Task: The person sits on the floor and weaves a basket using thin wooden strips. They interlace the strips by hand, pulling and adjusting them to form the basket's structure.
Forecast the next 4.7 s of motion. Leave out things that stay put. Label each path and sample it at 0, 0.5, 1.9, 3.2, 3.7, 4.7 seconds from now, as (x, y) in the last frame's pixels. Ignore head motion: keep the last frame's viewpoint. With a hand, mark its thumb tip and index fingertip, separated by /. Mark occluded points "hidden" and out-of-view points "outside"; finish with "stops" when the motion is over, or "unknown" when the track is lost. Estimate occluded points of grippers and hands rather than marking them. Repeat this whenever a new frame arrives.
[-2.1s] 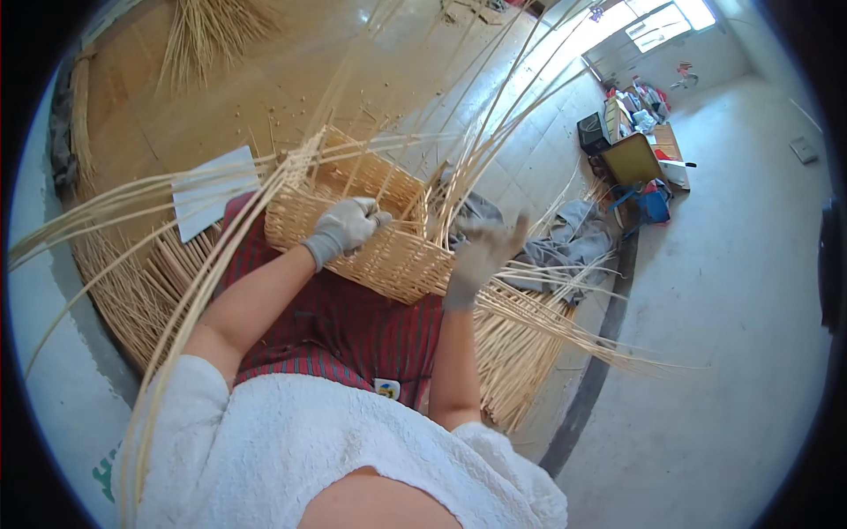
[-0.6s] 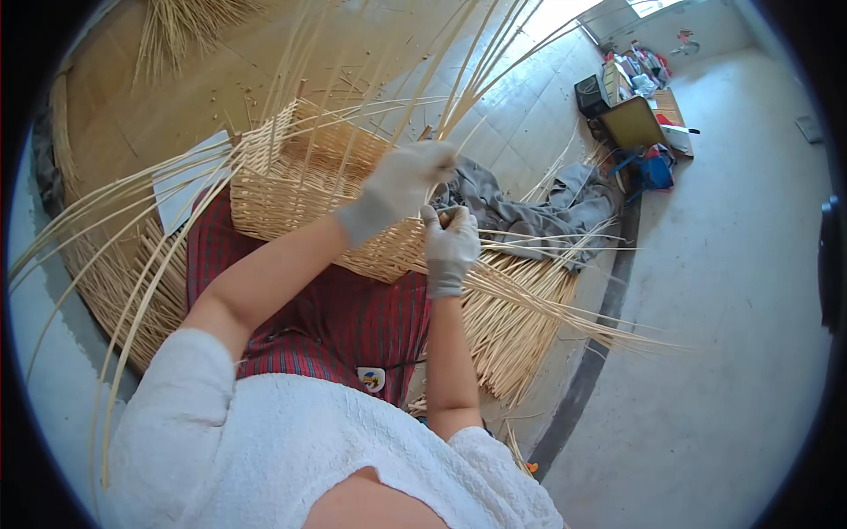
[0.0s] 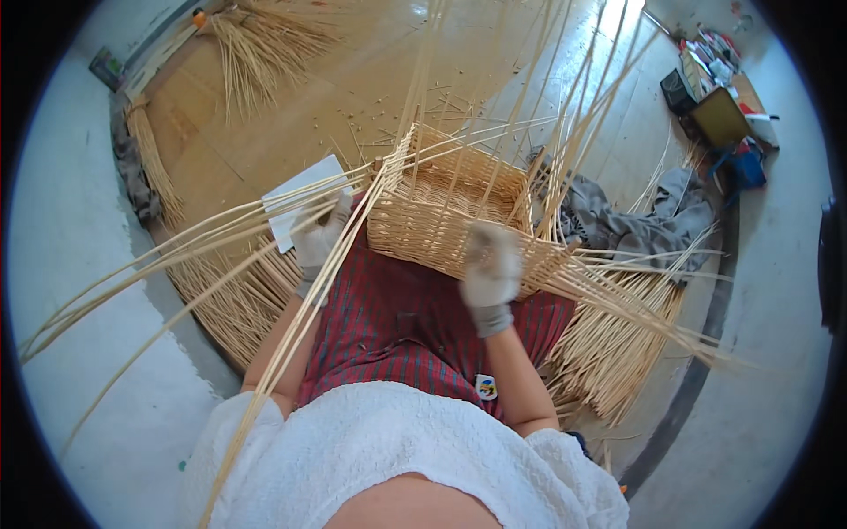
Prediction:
partly woven wicker basket: (453, 212) (474, 217) (461, 208) stops
left hand: (346, 213)/(344, 210) (328, 197)/(327, 191) (419, 184)/(407, 155) (490, 245)/(520, 215) (361, 200)/(360, 187) (436, 185)/(431, 161)
right hand: (471, 242)/(471, 226) (304, 281)/(287, 247) (454, 105)/(452, 90) (590, 224)/(610, 199) (416, 277)/(409, 258) (481, 124)/(493, 90)

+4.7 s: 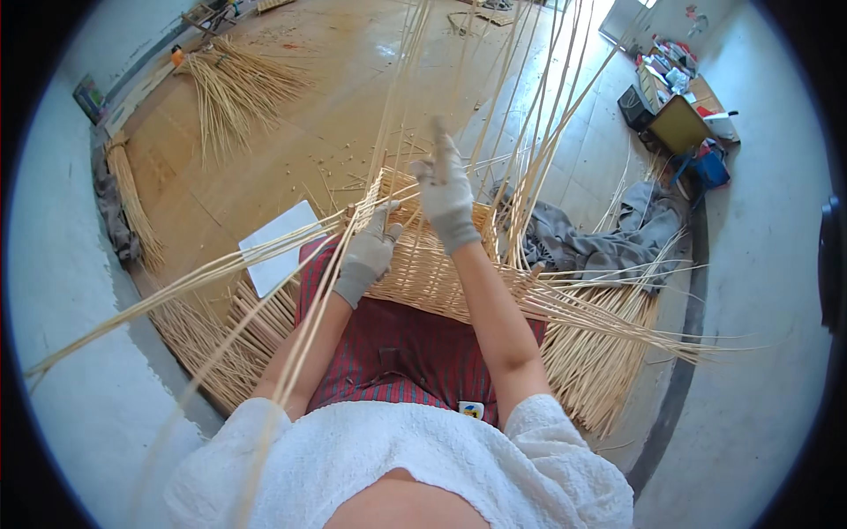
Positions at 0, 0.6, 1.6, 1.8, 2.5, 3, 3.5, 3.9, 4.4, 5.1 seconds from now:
partly woven wicker basket: (430, 249) (428, 253) (421, 250) (427, 252) (413, 248) (428, 251) (426, 247) (426, 254) (422, 253) (438, 254)
left hand: (400, 229)/(394, 206) (402, 213)/(391, 204) (487, 286)/(510, 258) (396, 277)/(394, 265) (365, 243)/(361, 202) (374, 231)/(365, 207) (425, 234)/(414, 233) (432, 246)/(423, 217) (464, 276)/(476, 250) (351, 258)/(344, 234)
right hand: (437, 169)/(446, 137) (511, 270)/(511, 267) (537, 283)/(537, 261) (548, 278)/(538, 267) (456, 263)/(444, 268) (445, 187)/(471, 147) (485, 263)/(492, 252) (515, 265)/(525, 252) (554, 308)/(564, 290) (411, 240)/(414, 223)

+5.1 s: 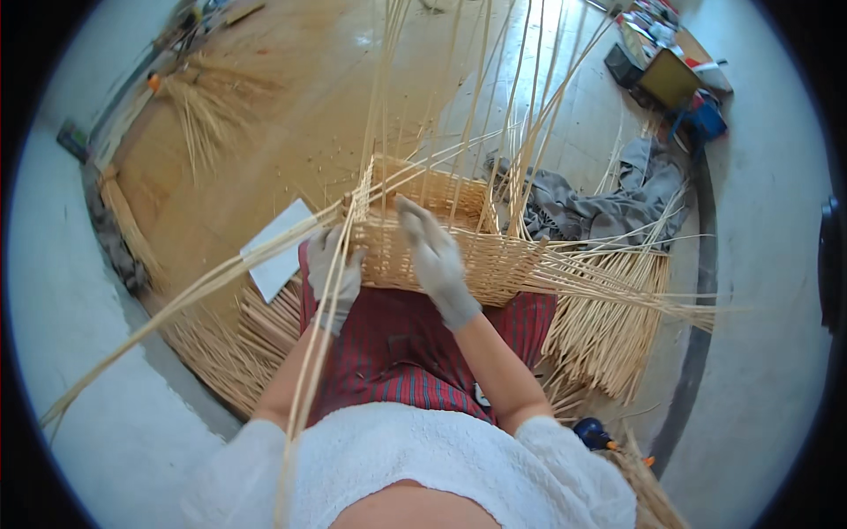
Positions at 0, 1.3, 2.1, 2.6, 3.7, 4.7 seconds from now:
left hand: (350, 246)/(339, 223) (360, 245)/(349, 214) (406, 211)/(388, 205) (456, 218)/(449, 214) (508, 266)/(523, 235) (490, 243)/(497, 225)
right hand: (404, 220)/(408, 202) (459, 216)/(441, 219) (481, 231)/(467, 222) (497, 169)/(502, 141) (617, 231)/(610, 221) (527, 221)/(534, 220)

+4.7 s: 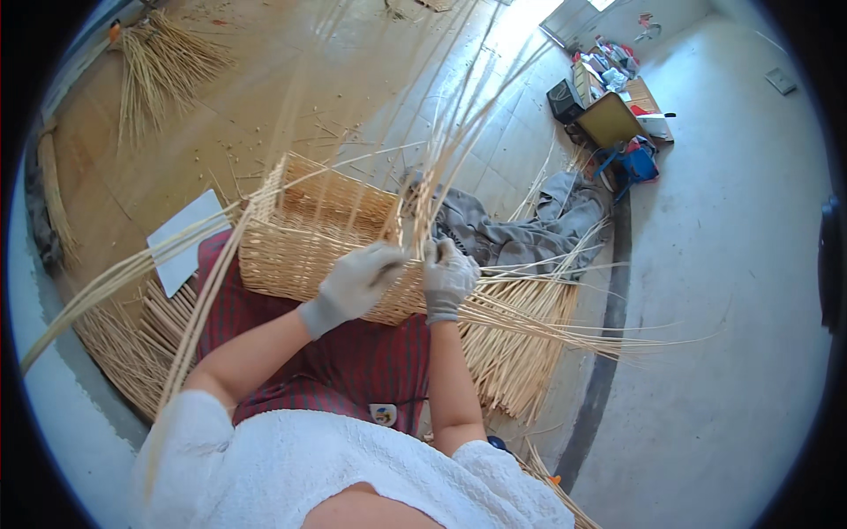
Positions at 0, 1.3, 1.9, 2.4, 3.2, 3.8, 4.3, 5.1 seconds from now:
left hand: (389, 267)/(399, 250) (273, 221)/(266, 202) (278, 221)/(269, 202) (290, 249)/(285, 229) (370, 276)/(391, 239) (298, 250)/(285, 233) (250, 250)/(241, 220) (304, 256)/(324, 225)
right hand: (431, 244)/(440, 244) (342, 190)/(346, 162) (317, 146)/(330, 102) (400, 273)/(404, 267) (444, 205)/(458, 179) (370, 280)/(364, 269) (234, 333)/(197, 326) (396, 241)/(416, 214)

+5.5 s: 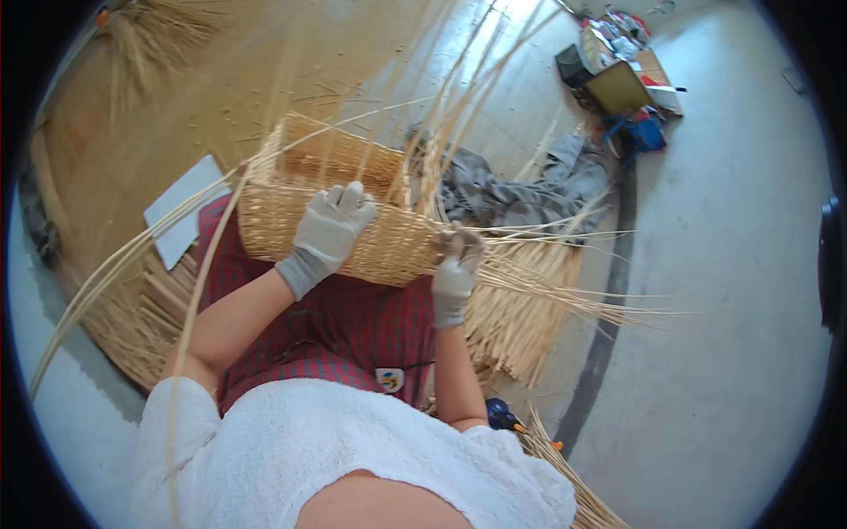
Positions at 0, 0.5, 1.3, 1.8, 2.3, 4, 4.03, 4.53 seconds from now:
partly woven wicker basket: (341, 205) (340, 201) (320, 199) (333, 195) (338, 201) (348, 210) (351, 209) (351, 201)
left hand: (358, 217)/(389, 191) (391, 248)/(405, 228) (271, 190)/(274, 165) (271, 173)/(267, 167) (329, 227)/(347, 183) (251, 209)/(248, 172) (250, 210)/(246, 173) (260, 203)/(248, 177)
right hand: (456, 227)/(470, 214) (472, 232)/(484, 207) (330, 235)/(326, 221) (379, 200)/(395, 177) (399, 154)/(411, 114) (271, 101)/(294, 78) (266, 101)/(288, 78) (365, 172)/(338, 176)

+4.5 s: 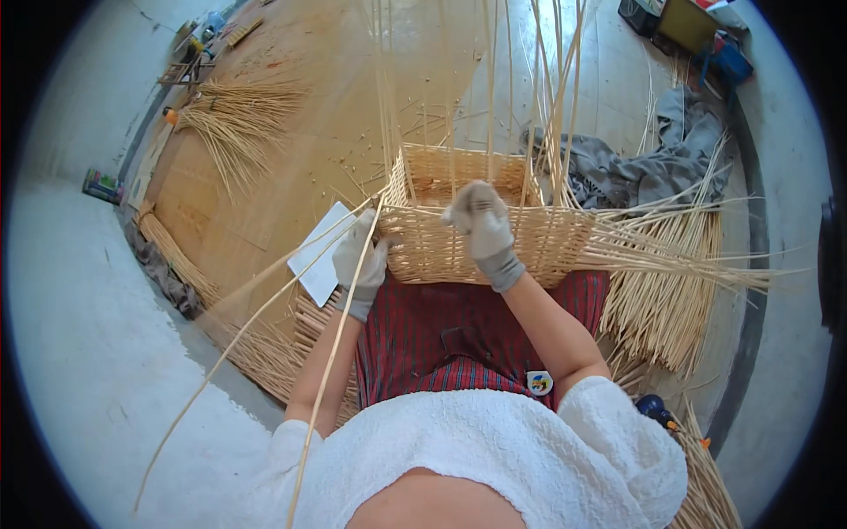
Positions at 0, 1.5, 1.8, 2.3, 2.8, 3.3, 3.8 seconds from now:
partly woven wicker basket: (476, 218) (468, 216) (458, 223) (448, 224) (457, 225) stops
left hand: (391, 239)/(373, 219) (549, 237)/(571, 212) (386, 231)/(376, 224) (387, 223)/(390, 207) (407, 214)/(402, 207) (459, 236)/(463, 202) (511, 234)/(527, 199)
right hand: (478, 189)/(455, 199) (601, 209)/(603, 198) (560, 233)/(564, 219) (373, 302)/(371, 289) (412, 144)/(399, 104) (517, 190)/(520, 166) (570, 173)/(574, 149)

